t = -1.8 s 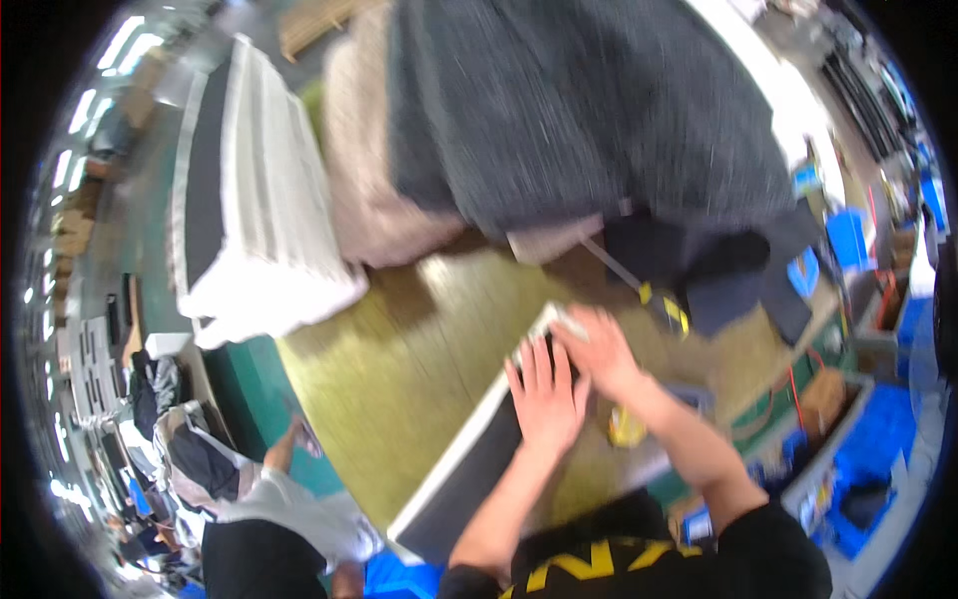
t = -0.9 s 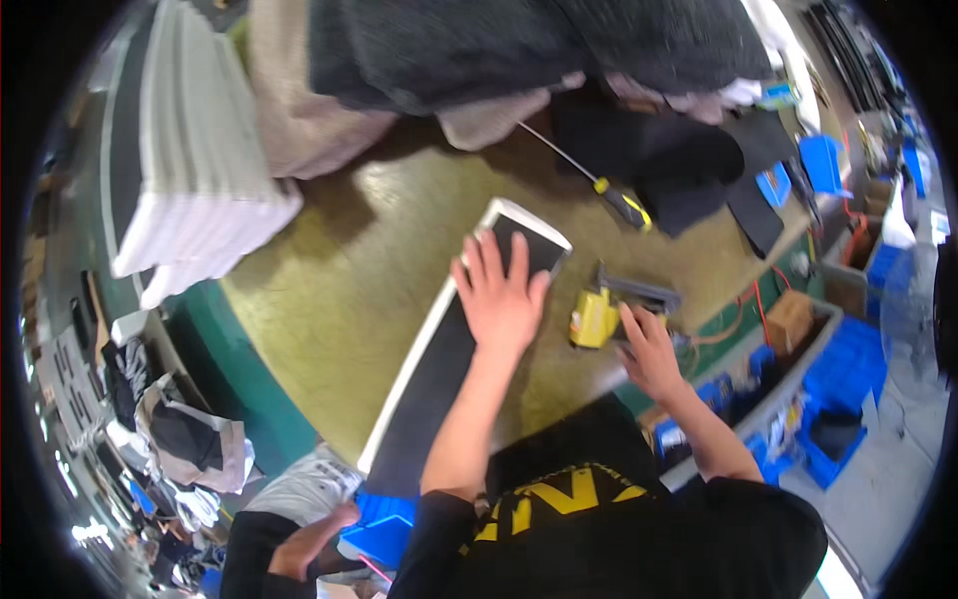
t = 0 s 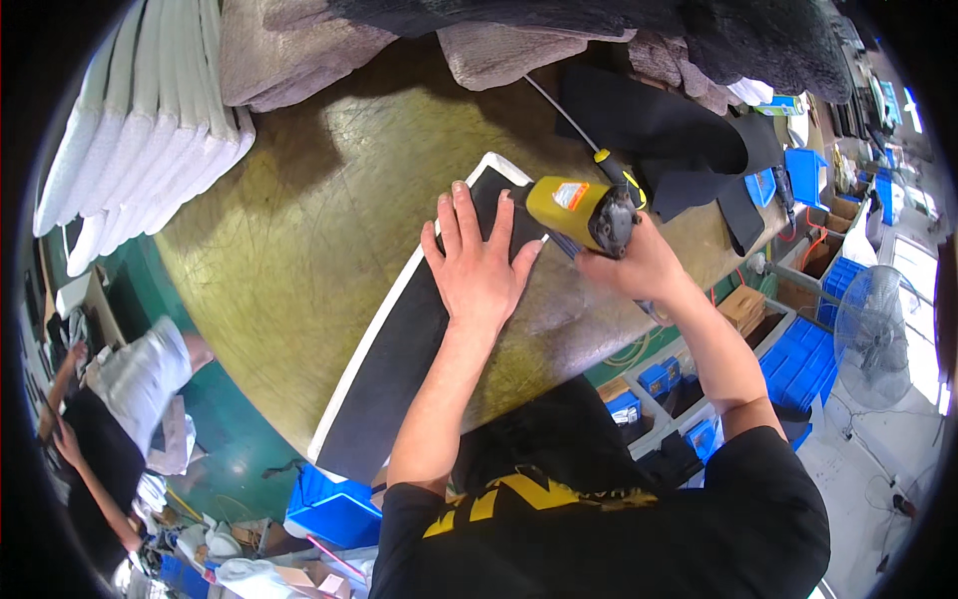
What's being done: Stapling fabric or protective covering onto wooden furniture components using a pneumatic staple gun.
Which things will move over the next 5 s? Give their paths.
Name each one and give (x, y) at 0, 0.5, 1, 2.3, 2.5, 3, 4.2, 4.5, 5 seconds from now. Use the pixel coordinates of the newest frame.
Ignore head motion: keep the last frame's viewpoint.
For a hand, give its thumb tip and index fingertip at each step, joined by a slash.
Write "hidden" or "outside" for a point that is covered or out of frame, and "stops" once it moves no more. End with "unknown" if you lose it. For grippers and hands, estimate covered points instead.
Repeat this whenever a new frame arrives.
white upholstered panel with black backing: (416, 316) (416, 316) (416, 316) (432, 328) (409, 361) (364, 406) (419, 351) (413, 351) (432, 330)
yellow pneumatic staple gun: (584, 214) (552, 185) (626, 231) (555, 334) (453, 417) (384, 439) (445, 461) (478, 456) (545, 327)
left hand: (532, 245)/(504, 197) (538, 247)/(512, 202) (538, 246)/(520, 199) (357, 424)/(323, 418) (358, 419)/(331, 408) (365, 416)/(344, 404) (399, 452)/(398, 436) (405, 455)/(395, 437) (438, 399)/(414, 354)
right hand: (584, 259)/(586, 248) (558, 228)/(559, 216) (617, 273)/(616, 249) (566, 366)/(585, 332) (456, 455)/(473, 422) (403, 455)/(412, 442) (440, 481)/(442, 462) (470, 478)/(473, 451) (543, 360)/(549, 324)

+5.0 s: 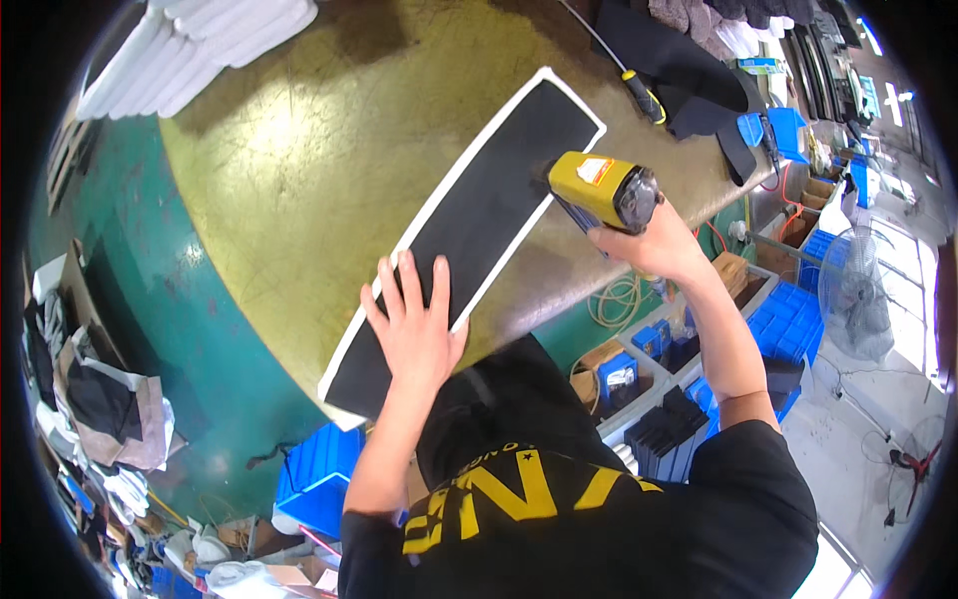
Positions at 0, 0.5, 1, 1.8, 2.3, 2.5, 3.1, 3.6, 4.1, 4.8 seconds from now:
white upholstered panel with black backing: (464, 228) (468, 230) (466, 232) (458, 247) (448, 259) (448, 254) (446, 251) (455, 229) (448, 224) (443, 228)
yellow pneumatic staple gun: (603, 192) (582, 115) (562, 144) (514, 206) (490, 242) (483, 249) (433, 320) (408, 360) (628, 188) (592, 201)
left hand: (461, 321)/(440, 261) (470, 319)/(427, 268) (468, 316)/(430, 265) (477, 304)/(441, 254) (465, 342)/(424, 296) (435, 379)/(401, 343) (433, 374)/(405, 341) (425, 379)/(396, 353) (432, 344)/(431, 313) (430, 350)/(427, 318)
right hand: (594, 241)/(593, 210) (577, 158)/(579, 151) (561, 189)/(562, 178) (512, 252)/(519, 242) (489, 287)/(501, 270) (478, 299)/(492, 281) (436, 360)/(439, 332) (435, 380)/(435, 355) (613, 223)/(614, 212) (591, 239)/(594, 226)

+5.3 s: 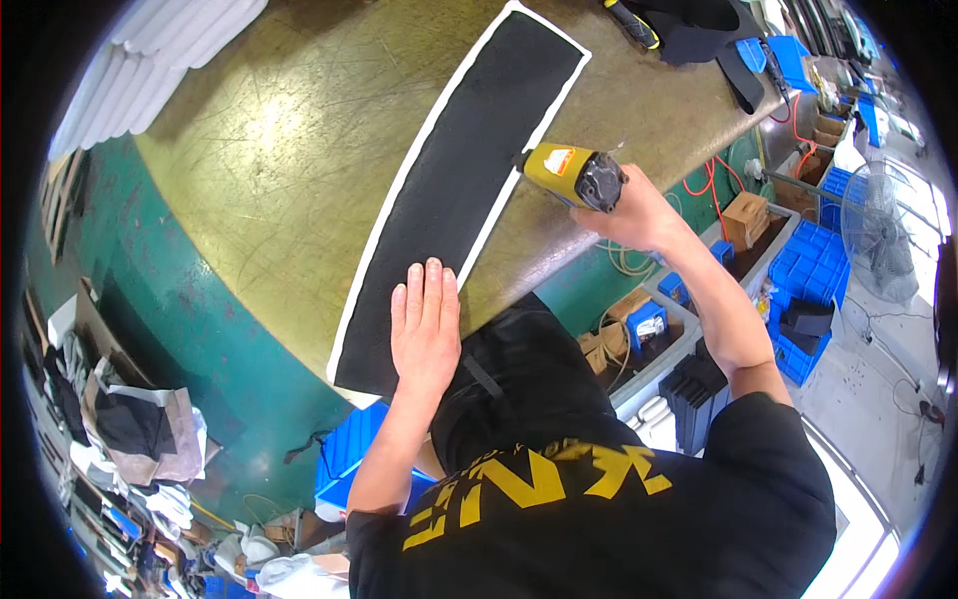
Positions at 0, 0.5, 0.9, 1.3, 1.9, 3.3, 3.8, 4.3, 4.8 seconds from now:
white upholstered panel with black backing: (440, 195) (445, 196) (440, 203) (440, 211) (396, 252) (403, 263) (404, 265) (404, 259) (441, 263)
yellow pneumatic staple gun: (573, 175) (549, 233) (523, 288) (502, 330) (605, 288) (627, 210) (637, 236) (645, 204) (409, 69)
left hand: (449, 309)/(442, 276) (416, 380)/(415, 353) (421, 372)/(421, 351) (422, 372)/(424, 349) (317, 352)/(314, 332) (569, 234)/(540, 172) (569, 238)/(542, 176) (509, 274)/(494, 185) (591, 257)/(591, 206)
right hand: (580, 219)/(580, 202) (553, 281)/(557, 254) (527, 316)/(530, 285) (510, 363)/(502, 328) (623, 303)/(602, 264) (659, 213)/(626, 190) (663, 241)/(641, 216) (666, 214)/(641, 184) (446, 126)/(411, 106)

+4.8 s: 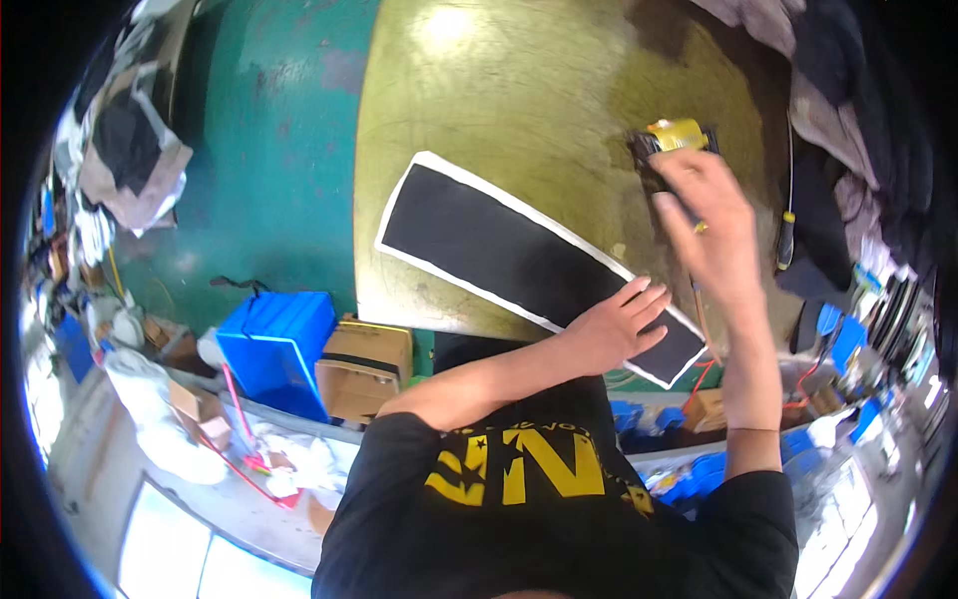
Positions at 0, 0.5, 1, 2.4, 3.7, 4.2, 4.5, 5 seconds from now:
white upholstered panel with black backing: (527, 262) (527, 257) (520, 256) (550, 260) (529, 250) (519, 237) stops
yellow pneumatic staple gun: (677, 142) (673, 158) (673, 158) (781, 213) (491, 239) (470, 272) (463, 275) (462, 279)
left hand: (629, 356)/(662, 326) (442, 239)/(425, 224) (430, 238)/(418, 234) (435, 206)/(415, 188) (455, 210)/(443, 191) (427, 224)/(429, 209) stops
right hand: (664, 205)/(663, 172) (474, 171)/(447, 161) (461, 176)/(455, 173) (762, 258)/(766, 220) (504, 282)/(515, 255) (485, 311)/(495, 288) (475, 316)/(487, 290) (484, 320)/(487, 281)

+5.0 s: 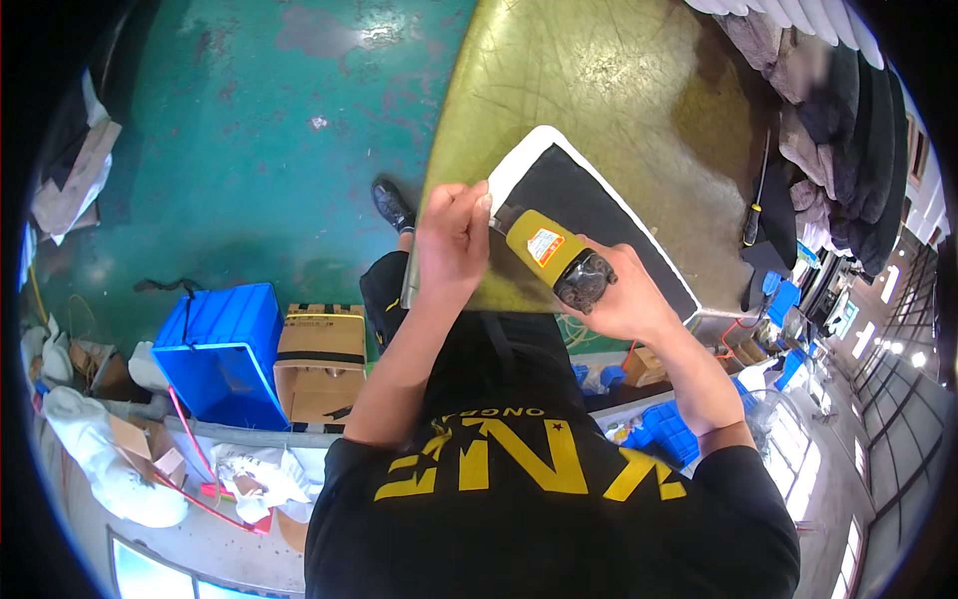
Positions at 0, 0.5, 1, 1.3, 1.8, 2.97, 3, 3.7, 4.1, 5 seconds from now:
white upholstered panel with black backing: (591, 222) (603, 236) (648, 238) (658, 216) (654, 215) (606, 184) (591, 182) (651, 248) (874, 100) hidden
yellow pneumatic staple gun: (560, 259) (543, 284) (644, 312) (591, 343) (580, 333) (673, 268) (678, 267) (698, 251) stops
left hand: (485, 199)/(486, 185) (482, 190)/(480, 179) (522, 185)/(494, 169) (520, 229)/(500, 202) (517, 231)/(505, 213) (417, 240)/(410, 226) (391, 241)/(387, 225) (473, 408)/(442, 350) (562, 299)/(529, 180) unknown
right hand: (565, 296)/(560, 259) (559, 323)/(557, 285) (621, 330)/(621, 321) (580, 367)/(587, 343) (572, 358)/(581, 330) (645, 291)/(656, 273) (655, 286)/(666, 271) (635, 230)/(603, 207) (820, 210)/(808, 122) (573, 199)/(604, 169)

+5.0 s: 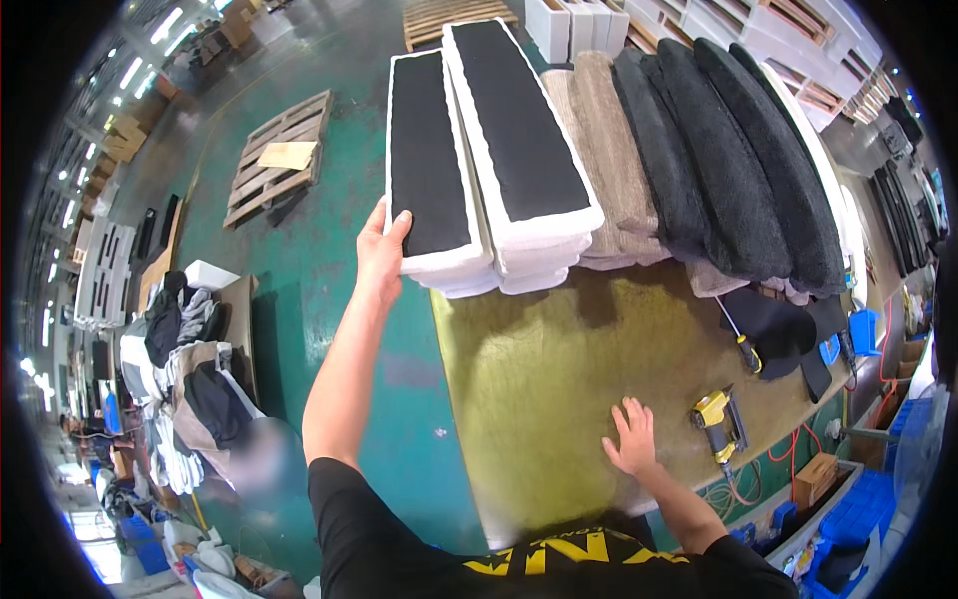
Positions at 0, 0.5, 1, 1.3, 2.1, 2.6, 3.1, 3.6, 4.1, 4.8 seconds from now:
white upholstered panel with black backing: (428, 157) (418, 139) (418, 139) (418, 139) (418, 139) (418, 139) (418, 139) (418, 139) hidden hidden
yellow pneumatic staple gun: (716, 419) (716, 419) (716, 419) (716, 419) (716, 419) (716, 419) (713, 411) (711, 404) (723, 395) (723, 395)
wooden panel with loose white cover: (816, 150) (816, 150) (816, 150) (816, 150) (813, 157) (912, 237) (688, 495) (564, 480) (643, 480) (639, 458)
left hand: (406, 212)/(393, 194) (386, 206)/(376, 193) (332, 330)/(338, 324) (448, 439)/(458, 440) (568, 484)/(570, 484) (600, 474)/(600, 470) (430, 468)/(469, 438) (444, 524)/(426, 512) (643, 440)/(638, 414) (660, 446)/(664, 440)
right hand: (604, 442)/(615, 409) (593, 435)/(605, 403) (763, 393)/(773, 373) (825, 289)/(846, 267) (816, 236)/(829, 209) unknown

